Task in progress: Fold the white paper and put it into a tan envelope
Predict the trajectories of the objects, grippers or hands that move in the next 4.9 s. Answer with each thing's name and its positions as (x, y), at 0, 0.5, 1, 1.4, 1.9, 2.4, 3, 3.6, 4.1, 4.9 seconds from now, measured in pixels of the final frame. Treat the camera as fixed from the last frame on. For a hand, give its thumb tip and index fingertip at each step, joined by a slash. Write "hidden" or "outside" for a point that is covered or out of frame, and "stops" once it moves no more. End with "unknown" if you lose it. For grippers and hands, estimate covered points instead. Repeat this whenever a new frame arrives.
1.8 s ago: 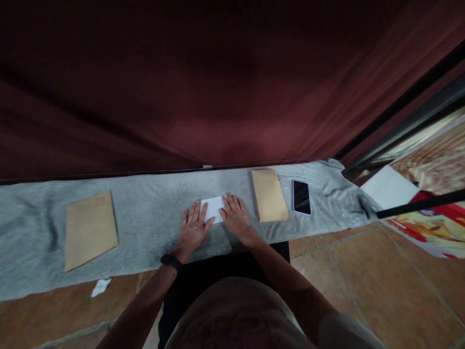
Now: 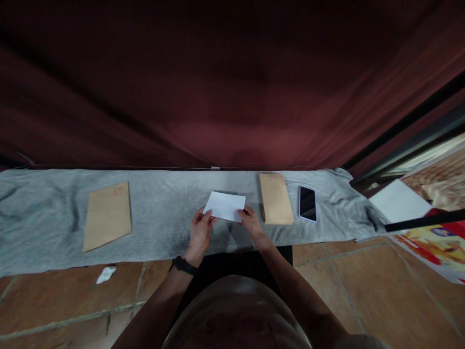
left hand: (212, 211)/(209, 210) (210, 221)/(209, 214) (209, 221)/(209, 213) (209, 221)/(208, 216) (232, 218)/(228, 204) (229, 218)/(222, 204) (222, 220)/(213, 205) (243, 236)/(241, 219) (241, 240)/(241, 225) (221, 227)/(219, 213)
right hand: (237, 211)/(235, 209) (239, 213)/(241, 203) (231, 213)/(231, 203) (224, 218)/(227, 204) (230, 219)/(229, 205) (235, 217)/(236, 204) (238, 219)/(238, 206) (243, 214)/(239, 205) (235, 219)/(231, 209) (224, 218)/(221, 208)

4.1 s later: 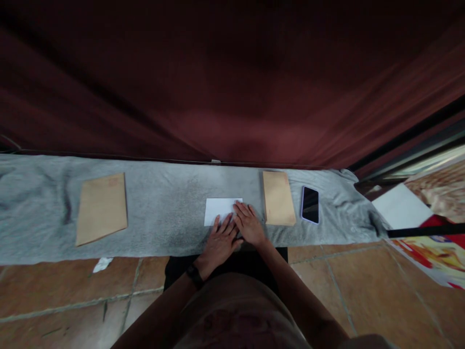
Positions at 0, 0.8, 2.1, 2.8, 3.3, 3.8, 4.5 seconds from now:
left hand: (240, 240)/(241, 225) (221, 226)/(220, 212) (226, 220)/(219, 203) (228, 219)/(227, 205) (229, 222)/(223, 205) (215, 209)/(209, 191) (206, 230)/(215, 225)
right hand: (236, 218)/(232, 208) (224, 217)/(222, 206) (229, 218)/(230, 205) (234, 218)/(235, 205) (240, 207)/(237, 198) (241, 195)/(238, 196) (252, 230)/(242, 228)

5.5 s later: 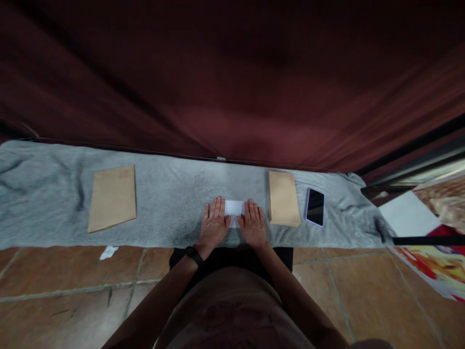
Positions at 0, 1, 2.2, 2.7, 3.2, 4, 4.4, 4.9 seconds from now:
white paper: (232, 212) (232, 211) (232, 212) (233, 212) (235, 212) (239, 204) (234, 216) (235, 214)
left hand: (227, 216)/(223, 201) (236, 219)/(241, 206) (248, 222)/(250, 210) (239, 239)/(247, 226) (230, 215)/(233, 203) (228, 211)/(234, 209) (228, 232)/(238, 223) (231, 230)/(240, 217)
right hand: (239, 217)/(245, 203) (240, 215)/(243, 203) (251, 235)/(247, 223) (252, 240)/(248, 226) (254, 236)/(248, 226) (260, 227)/(255, 215) (249, 231)/(245, 219) (245, 230)/(240, 219)

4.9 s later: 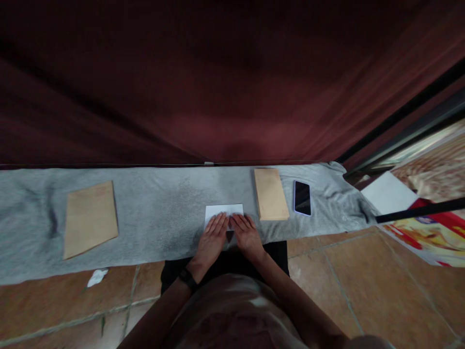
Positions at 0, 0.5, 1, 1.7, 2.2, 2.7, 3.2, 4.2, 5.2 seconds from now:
tan envelope with red print: (91, 218) (91, 218) (91, 218) (91, 218) (91, 218) (85, 220) (146, 199) (173, 202) (193, 216)
left hand: (221, 234)/(229, 220) (225, 230)/(230, 212) (226, 227)/(228, 210) (217, 230)/(215, 212) (177, 221)/(170, 206) (99, 218)/(77, 224) (157, 218)/(123, 203) (185, 228)/(191, 221) (199, 239)/(208, 203)
right hand: (235, 232)/(229, 221) (232, 226)/(229, 214) (230, 223)/(231, 210) (234, 224)/(239, 208) (234, 225)/(238, 208) (234, 225)/(238, 209) (233, 224)/(232, 211) (208, 228)/(203, 224) (220, 219)/(214, 218)

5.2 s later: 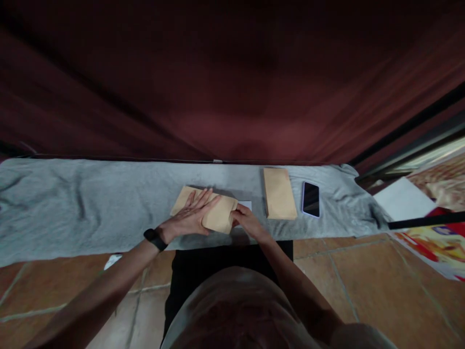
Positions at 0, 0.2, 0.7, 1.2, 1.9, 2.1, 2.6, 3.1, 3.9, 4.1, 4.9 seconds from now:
white paper: (244, 207) (244, 207) (244, 207) (232, 214) (247, 192) (245, 194) (241, 198) (242, 200) (243, 203) (242, 204) hidden
tan envelope with red print: (204, 209) (209, 212) (211, 211) (193, 213) (184, 219) (189, 218) (193, 219) (199, 219) (201, 217) (201, 217) (212, 211)
left hand: (208, 231)/(218, 198) (213, 234)/(225, 200) (214, 231)/(222, 198) (199, 226)/(200, 194) (193, 230)/(191, 200) (199, 230)/(196, 199) (206, 230)/(207, 199) (209, 232)/(209, 200) (210, 229)/(210, 199) (210, 229)/(211, 199) (216, 228)/(224, 197)
right hand: (229, 214)/(224, 212) (235, 214)/(231, 213) (239, 213)/(235, 210) (243, 210)/(239, 202) (252, 200)/(252, 199) (245, 203)/(246, 200) (235, 205)/(235, 204) unknown

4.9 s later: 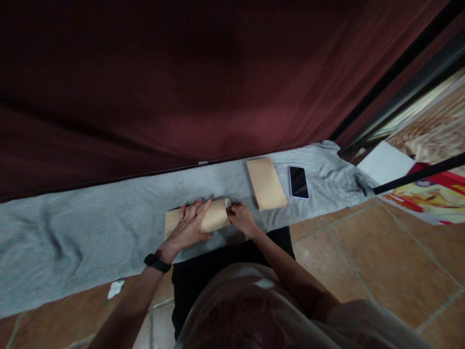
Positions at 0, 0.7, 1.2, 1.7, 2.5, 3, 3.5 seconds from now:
tan envelope with red print: (198, 219) (200, 217) (199, 218) (199, 218) (206, 198) (211, 201) (210, 200)
left hand: (209, 233)/(210, 201) (209, 233)/(212, 204) (208, 231)/(212, 211) (209, 232)/(208, 211) (192, 214)/(214, 202) (220, 226)/(223, 214) (220, 229)/(224, 218)

